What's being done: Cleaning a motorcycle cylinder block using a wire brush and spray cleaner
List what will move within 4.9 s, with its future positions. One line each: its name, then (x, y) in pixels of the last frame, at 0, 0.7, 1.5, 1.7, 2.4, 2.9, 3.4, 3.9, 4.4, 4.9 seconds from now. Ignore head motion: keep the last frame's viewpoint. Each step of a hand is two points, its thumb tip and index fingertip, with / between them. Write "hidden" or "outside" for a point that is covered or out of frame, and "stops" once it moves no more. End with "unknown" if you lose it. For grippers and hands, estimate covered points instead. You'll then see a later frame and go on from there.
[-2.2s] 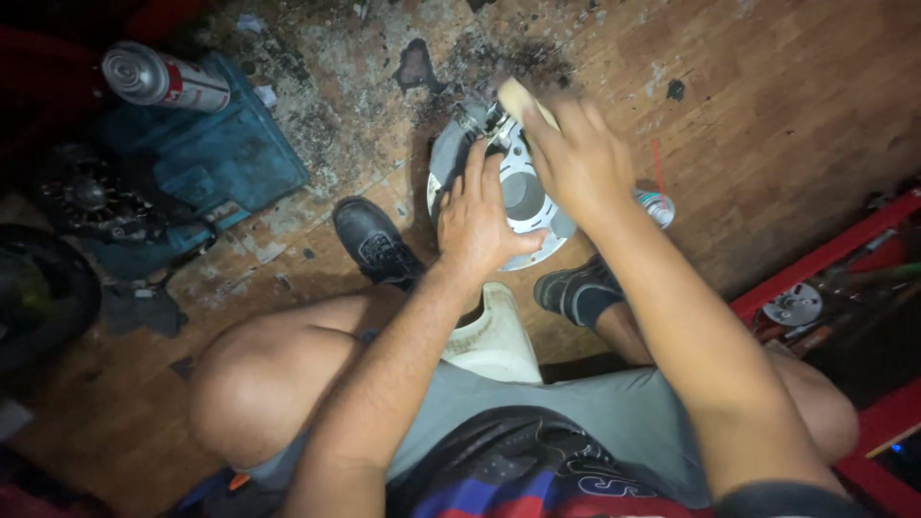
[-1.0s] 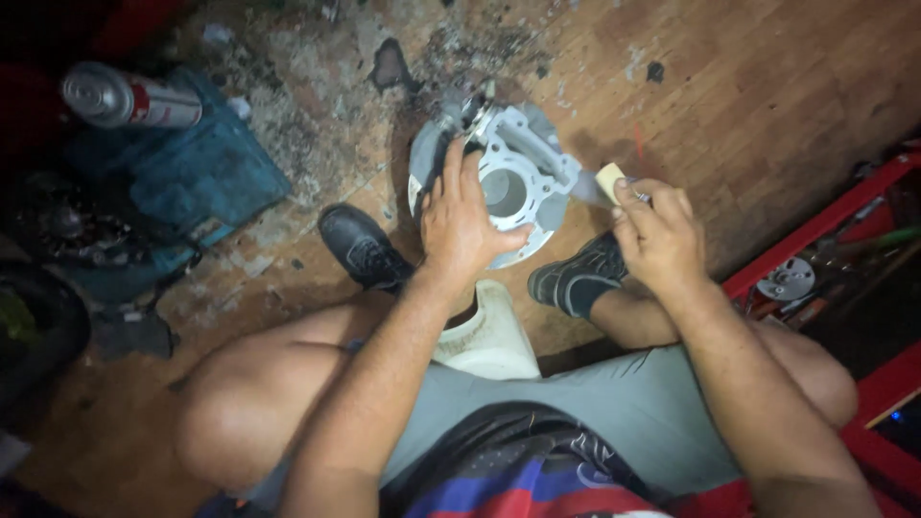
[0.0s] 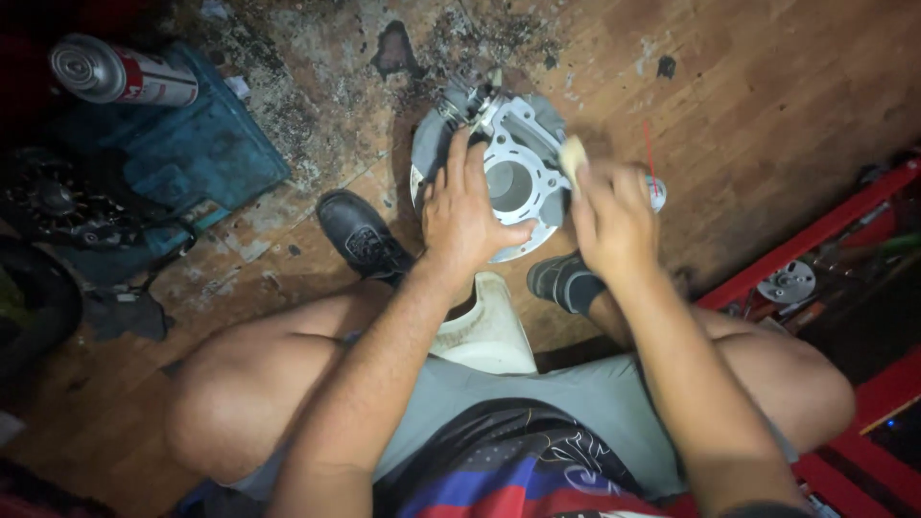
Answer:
wooden wire brush: (584, 178) (576, 163) (538, 113) (607, 203) (535, 122) (590, 231) (662, 245) (649, 151) (663, 163) (715, 166)
silver cylinder block: (515, 170) (516, 168) (512, 174) (519, 173) (511, 175) (520, 174) (525, 160) (531, 153) (534, 165) (539, 175)
left hand: (528, 228)/(483, 145) (529, 230)/(485, 146) (528, 224)/(479, 146) (528, 231)/(483, 147) (528, 228)/(481, 145) (527, 233)/(483, 148) (530, 229)/(480, 140) (517, 235)/(485, 139) (515, 239)/(485, 143) (489, 256)/(475, 183)
right hand: (574, 190)/(574, 171) (569, 175)/(565, 153) (534, 133)/(527, 96) (600, 215)/(593, 193) (529, 134)/(523, 113) (604, 212)/(592, 201) (634, 220)/(645, 197) (634, 169)/(660, 117) (652, 180)/(662, 133) (716, 194)/(726, 145)

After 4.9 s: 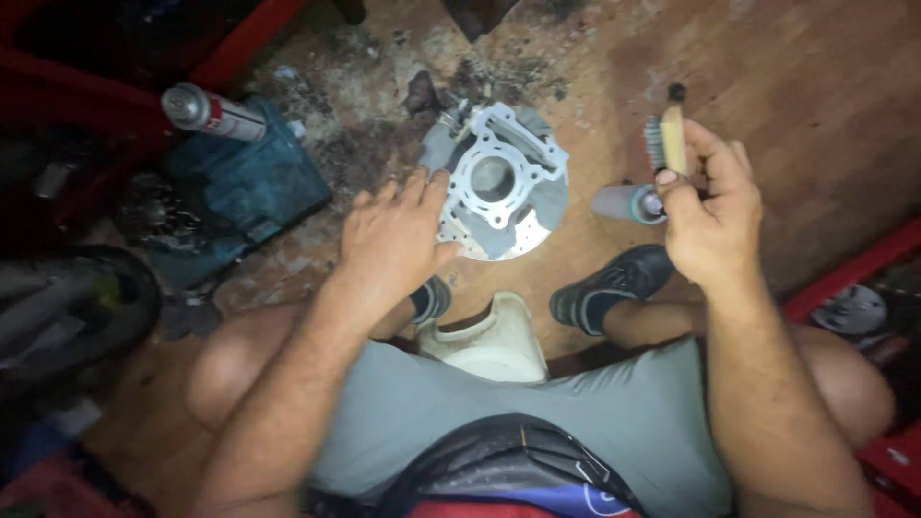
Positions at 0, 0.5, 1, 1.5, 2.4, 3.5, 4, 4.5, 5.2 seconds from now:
wooden wire brush: (669, 151) (611, 207) (587, 173) (541, 120) (600, 90) (544, 120) (561, 118) (641, 88) (580, 110)
silver cylinder block: (499, 165) (505, 168) (509, 167) (513, 176) (520, 170) (521, 179) (521, 179) (526, 170) (524, 169)
left hand: (452, 246)/(436, 170) (520, 235)/(475, 141) (524, 232)/(482, 139) (529, 234)/(489, 150) stops
right hand: (673, 180)/(679, 129) (576, 199)/(568, 170) (553, 164)/(545, 136) (495, 133)/(484, 114) (554, 109)/(544, 97) (496, 148)/(496, 148) (507, 150)/(503, 145) (588, 106)/(592, 103) (542, 114)/(524, 102)

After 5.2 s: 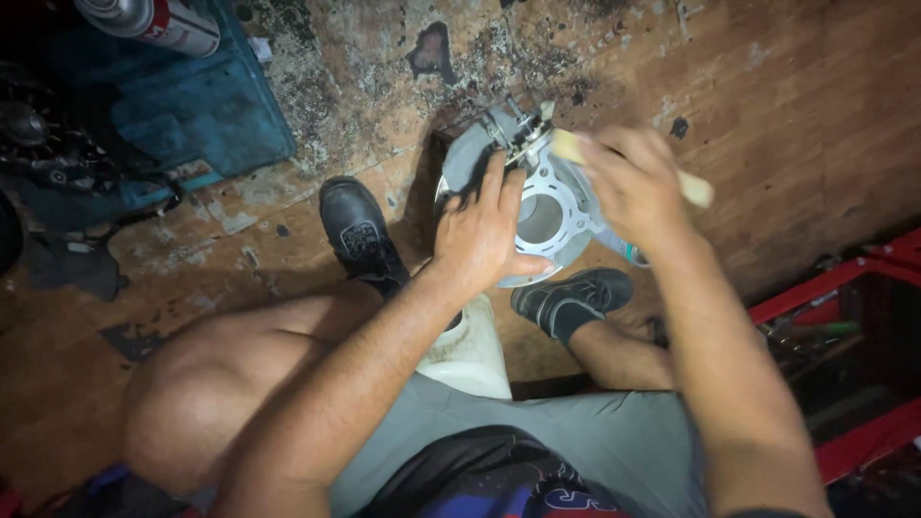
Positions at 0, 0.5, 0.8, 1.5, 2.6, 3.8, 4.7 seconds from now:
wooden wire brush: (630, 168) (612, 183) (631, 218) (613, 204) (632, 239) (619, 306) (613, 256)
right hand: (587, 159)/(573, 142) (571, 155)/(566, 135) (587, 190)/(588, 170) (574, 174)/(574, 155) (608, 207)/(613, 185) (575, 272)/(580, 254) (574, 223)/(582, 203)

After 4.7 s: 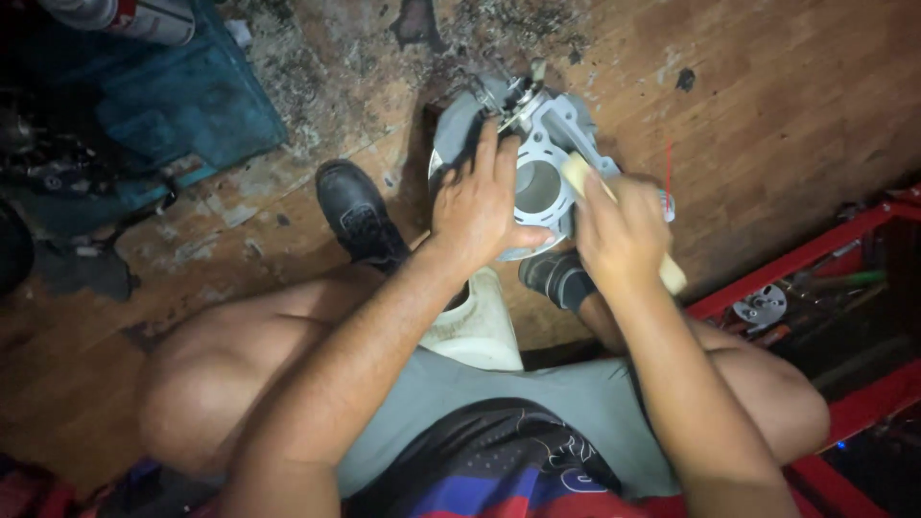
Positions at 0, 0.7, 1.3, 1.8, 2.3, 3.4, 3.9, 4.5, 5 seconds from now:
wooden wire brush: (622, 223) (593, 195) (588, 238) (508, 158) (454, 119) (438, 145) (438, 149) (438, 153) (428, 147)
teal-rimmed spray can with red straw: (655, 204) (655, 204) (655, 204) (620, 202) hidden (657, 351) (678, 347) (692, 340) (683, 315)
silver cylinder block: (547, 171) (532, 174) (531, 186) stops
left hand: (542, 241)/(513, 139) (537, 237)/(506, 142) (600, 272)/(580, 230) (506, 188)/(484, 146) (454, 152)/(424, 112) (433, 167)/(407, 142) stops
right hand: (578, 193)/(585, 171) (548, 166)/(547, 143) (616, 215)/(645, 196) (617, 214)/(660, 189) unknown

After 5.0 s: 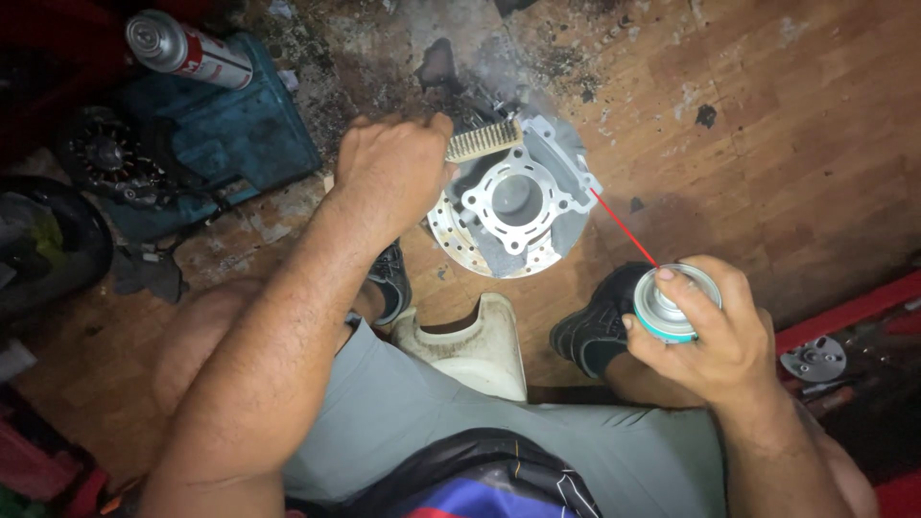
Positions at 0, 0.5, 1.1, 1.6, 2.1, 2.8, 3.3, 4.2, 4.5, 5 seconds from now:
wooden wire brush: (443, 150) (434, 156) (431, 162) (433, 160) (428, 161) (421, 163) (417, 167) (420, 164) stops
teal-rimmed spray can with red straw: (676, 305) (658, 276) (653, 293) (667, 310) (684, 328) (647, 351) (637, 338) (669, 359) (689, 358) (726, 342)
left hand: (450, 168)/(427, 147) (441, 170)/(422, 143) (440, 172)/(424, 149) (439, 174)/(423, 148) (438, 175)/(418, 152) (433, 176)/(412, 150) stops
right hand: (638, 312)/(664, 272) (625, 290)/(645, 243) (624, 307)/(634, 259) (638, 321)/(651, 276) (648, 336)/(666, 292) (621, 367)/(624, 322) (614, 351)/(619, 306) (640, 374)/(644, 332) (653, 370)/(662, 324) (683, 341)/(719, 299)

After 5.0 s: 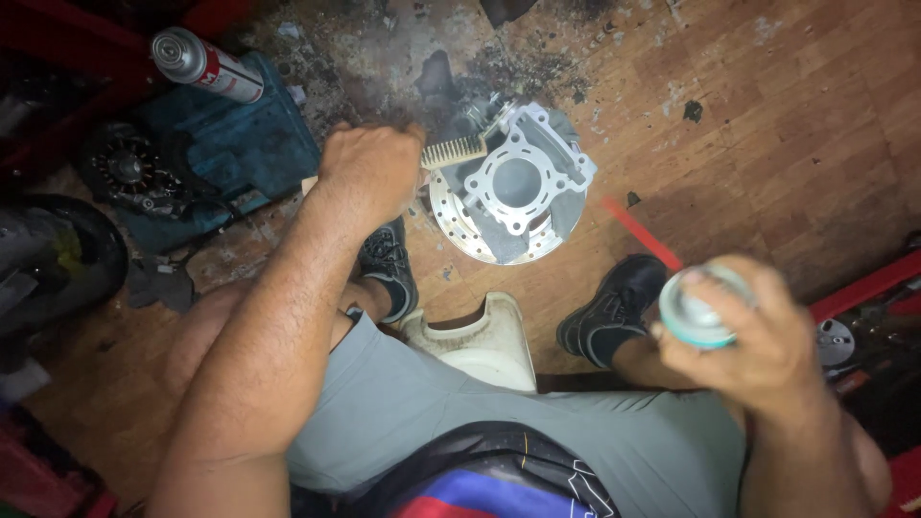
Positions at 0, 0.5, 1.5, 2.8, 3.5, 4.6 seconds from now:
wooden wire brush: (412, 160) (431, 138) (646, 97) (658, 178) (549, 222) (563, 251)
teal-rimmed spray can with red straw: (705, 308) (649, 204) hidden (624, 222) stops
silver cylinder block: (527, 170) (527, 170) (523, 168) (493, 215) (521, 187) (524, 197)
drilled brake disc with grey sheet: (508, 186) (508, 186) (509, 186) (484, 206) (472, 184) (472, 184)
left hand: (413, 171)/(399, 154) (432, 159)/(425, 135) (557, 144)/(547, 115) (468, 123)/(459, 132) (530, 243)/(470, 156) (531, 251)/(479, 159)
right hand: (670, 317)/(699, 270) (655, 214)/(708, 185) (645, 187)/(650, 125) (674, 232)/(690, 198) (555, 260)/(555, 229) (563, 277)/(565, 248)

